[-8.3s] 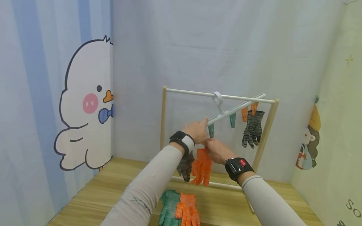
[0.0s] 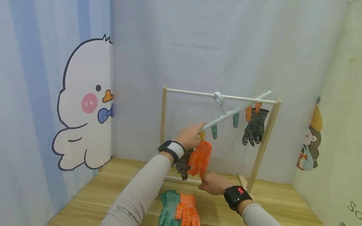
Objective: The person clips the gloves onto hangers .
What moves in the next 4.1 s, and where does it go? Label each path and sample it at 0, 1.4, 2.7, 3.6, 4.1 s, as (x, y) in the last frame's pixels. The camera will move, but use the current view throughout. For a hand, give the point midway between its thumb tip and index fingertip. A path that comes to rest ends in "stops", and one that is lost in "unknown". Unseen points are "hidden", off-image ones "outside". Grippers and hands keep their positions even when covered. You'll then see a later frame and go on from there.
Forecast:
pale blue clip hanger: (225, 116) (213, 116) stops
orange glove: (200, 158) (186, 147) stops
orange glove: (187, 210) (192, 212) (194, 217) (192, 214) (194, 208)
left hand: (200, 129) (189, 179) (190, 208) (187, 201) (193, 192)
right hand: (197, 182) (192, 206) (207, 194) (206, 194) (206, 188)

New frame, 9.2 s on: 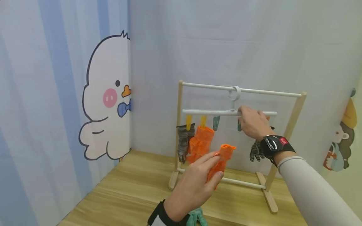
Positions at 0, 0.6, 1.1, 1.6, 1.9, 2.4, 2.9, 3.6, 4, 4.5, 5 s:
orange glove: (200, 143) (204, 129) (202, 129) (199, 128) (200, 126) (203, 124) stops
orange glove: (219, 163) (221, 167) (220, 169) (219, 170) (220, 167) (224, 155) (225, 155) (226, 149) (227, 147) (228, 146) (230, 145)
left hand: (219, 162) (220, 164) (218, 163) (218, 155) (218, 152) (222, 152) (222, 158) (224, 156) (224, 154) (226, 152) (227, 151)
right hand: (233, 115) (240, 117) (240, 121) (237, 120) (237, 120) (239, 123) stops

